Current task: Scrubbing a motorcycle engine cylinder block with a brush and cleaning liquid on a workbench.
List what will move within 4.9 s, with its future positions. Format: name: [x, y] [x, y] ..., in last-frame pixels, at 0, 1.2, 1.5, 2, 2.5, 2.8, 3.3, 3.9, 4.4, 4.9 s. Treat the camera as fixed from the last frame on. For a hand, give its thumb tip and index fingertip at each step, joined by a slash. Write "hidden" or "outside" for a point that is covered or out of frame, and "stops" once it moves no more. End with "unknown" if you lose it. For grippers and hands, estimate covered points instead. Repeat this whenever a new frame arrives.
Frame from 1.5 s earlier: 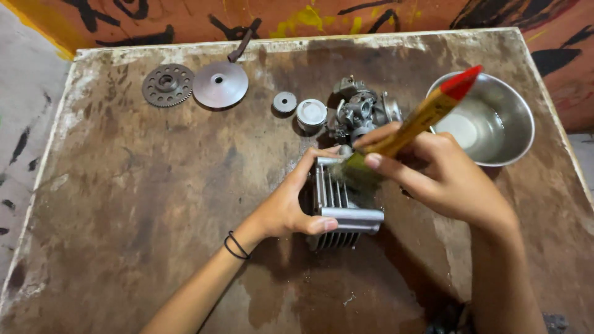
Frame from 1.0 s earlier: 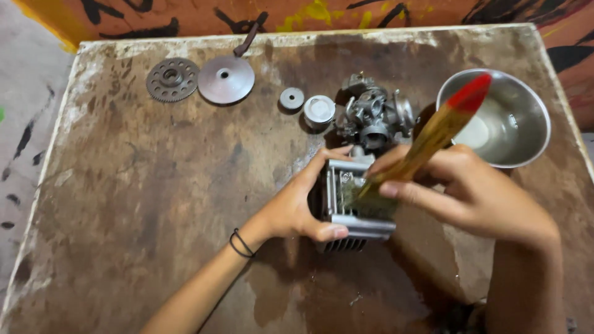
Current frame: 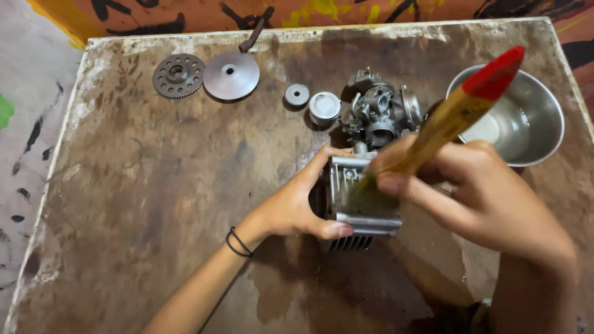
wooden paintbrush with red tip: [431, 139] [409, 124] [413, 125] [416, 159] [417, 140] [409, 149] [418, 140] [414, 153] [457, 162] [461, 168]
right hand: [391, 175]/[382, 161] [388, 161]/[385, 151] [390, 165]/[385, 154] [387, 193]/[377, 179] [389, 175]/[381, 163] [386, 183]/[377, 165] [380, 166]/[377, 146] [379, 177]/[369, 164] [400, 184]/[407, 162] [394, 177]/[407, 185]

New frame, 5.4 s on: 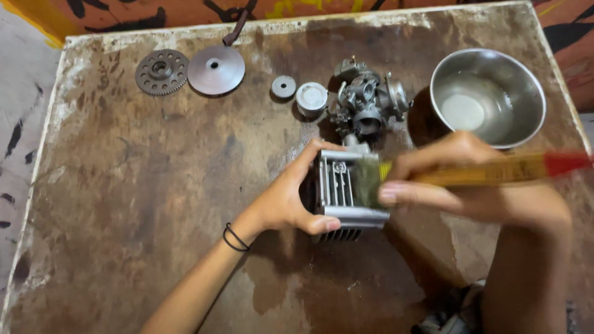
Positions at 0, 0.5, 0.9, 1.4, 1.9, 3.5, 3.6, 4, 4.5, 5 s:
wooden paintbrush with red tip: [455, 175] [444, 169] [450, 150] [441, 193] [455, 183] hidden hidden [441, 202] [456, 168] [439, 212]
finned metal engine cylinder block: [350, 192] [353, 198] [358, 207] [357, 208] [357, 217] [353, 214] [352, 212] [356, 202] [356, 206] [354, 208]
left hand: [336, 224]/[341, 153] [339, 236]/[342, 159] [341, 256]/[347, 170] [341, 255]/[345, 166] [340, 265]/[348, 176] [339, 263]/[344, 174] [340, 261]/[341, 173] [342, 251]/[341, 166] [344, 251]/[343, 166] [340, 256]/[340, 167]
right hand: [382, 194]/[387, 194] [390, 166]/[394, 195] [393, 172]/[401, 205] [391, 183]/[385, 200] [384, 202]/[408, 236] unknown

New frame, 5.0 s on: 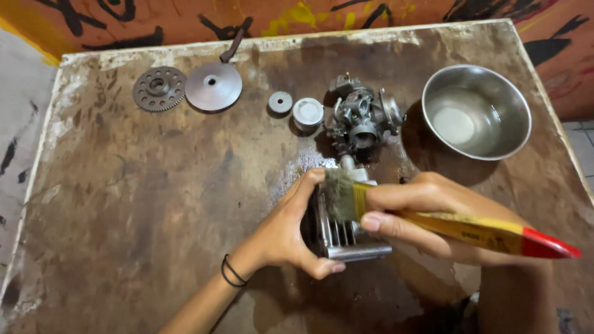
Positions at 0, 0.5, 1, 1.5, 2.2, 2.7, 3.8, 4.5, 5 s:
wooden paintbrush with red tip: [434, 221] [434, 214] [429, 176] [423, 176] [420, 175] [412, 199] [387, 213] [419, 187] [416, 212]
finned metal engine cylinder block: [351, 218] [348, 212] [350, 209] [350, 212] [351, 208] [344, 205] [334, 208] [343, 206] [348, 209]
left hand: [338, 266]/[336, 178] [337, 259]/[337, 174] [337, 254]/[332, 168] [338, 251]/[329, 163] [337, 244]/[326, 152] [336, 235]/[324, 161] [337, 242]/[312, 156] [346, 245]/[322, 168] [343, 257]/[322, 171]
right hand: [492, 175]/[485, 204] [399, 226]/[402, 252] [377, 193]/[383, 221] [373, 174]/[371, 202] [367, 173]/[343, 146] [358, 182]/[338, 145] [342, 181]/[331, 147] [357, 177]/[344, 148] [354, 202]/[335, 168]

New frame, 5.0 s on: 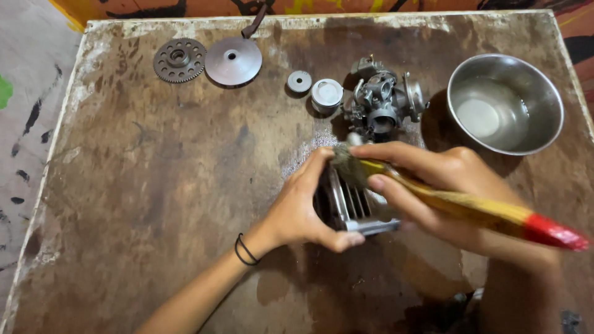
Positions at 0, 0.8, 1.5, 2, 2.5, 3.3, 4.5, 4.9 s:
wooden paintbrush with red tip: [434, 197] [458, 198] [445, 195] [449, 166] [454, 158] [454, 193] [446, 168] [444, 173]
finned metal engine cylinder block: [362, 193] [367, 203] [361, 203] [361, 199] [363, 198] [363, 207] stops
left hand: [353, 239]/[339, 154] [343, 261]/[354, 153] [338, 257]/[333, 157] [343, 254]/[331, 155] [342, 254]/[331, 155] [341, 261]/[334, 161] stops
right hand: [372, 183]/[355, 149] [394, 195]/[370, 190] [387, 183]/[382, 191] [398, 163]/[384, 177] [402, 179]/[388, 192] [387, 188]/[376, 203] [387, 166]/[375, 187] [392, 167]/[377, 185]

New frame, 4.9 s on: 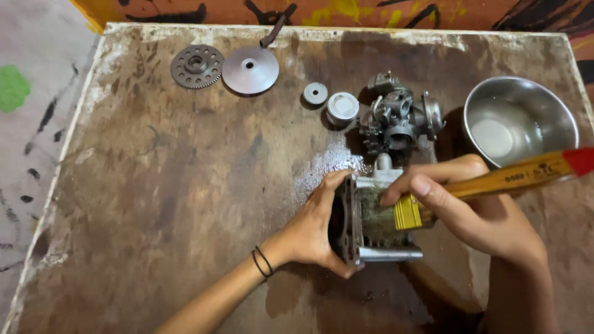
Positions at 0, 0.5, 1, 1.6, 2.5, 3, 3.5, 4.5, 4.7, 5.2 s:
wooden paintbrush with red tip: [464, 188] [470, 193] [480, 165] [487, 175] [488, 151] [462, 185] [559, 150] [524, 219] [469, 251] [483, 237]
finned metal engine cylinder block: [378, 217] [377, 215] [378, 211] [380, 213] [377, 203] [375, 196] stops
left hand: [353, 270]/[348, 169] [350, 272]/[347, 169] [354, 263]/[347, 165] [357, 264]/[348, 164] [361, 253]/[344, 156] [362, 248]/[340, 153] [363, 248]/[341, 152] [364, 245]/[338, 155] [362, 244]/[338, 154] [364, 219]/[385, 166]
right hand: [411, 179]/[393, 196] [421, 206]/[398, 228] [436, 157]/[405, 181] [430, 168]/[416, 193] [426, 149]/[414, 123] [403, 191]/[391, 165] [494, 143]/[480, 133] [508, 189]/[498, 158] [443, 207]/[436, 178] [406, 224]/[402, 201]

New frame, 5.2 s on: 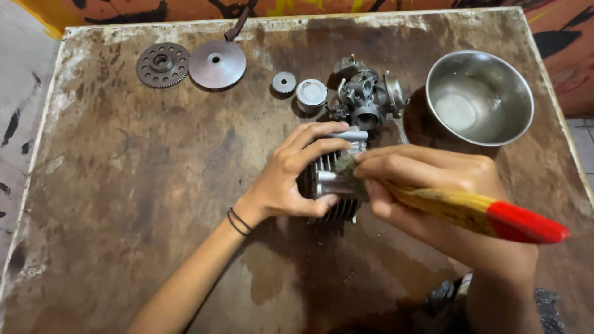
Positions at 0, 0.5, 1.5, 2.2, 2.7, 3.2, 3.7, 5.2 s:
wooden paintbrush with red tip: [432, 201] [404, 244] [549, 151] [509, 92] [525, 95] [392, 157] [377, 190] [396, 179]
finned metal engine cylinder block: [336, 176] [345, 173] [341, 188] [377, 201] [337, 182] [322, 184] [328, 177] [331, 177]
left hand: [332, 201]/[345, 146] [343, 219]/[350, 154] [326, 243]/[330, 137] [369, 250]/[405, 162] [336, 225]/[368, 138] [311, 226]/[290, 157] [311, 220]/[288, 152] [312, 219]/[291, 151]
right hand: [363, 198]/[356, 176] [356, 221]/[353, 198] [520, 134]/[492, 130] [485, 87]/[481, 89] [491, 91]/[474, 85] [364, 196]/[352, 180] [365, 192]/[349, 178] [372, 190]/[361, 181]

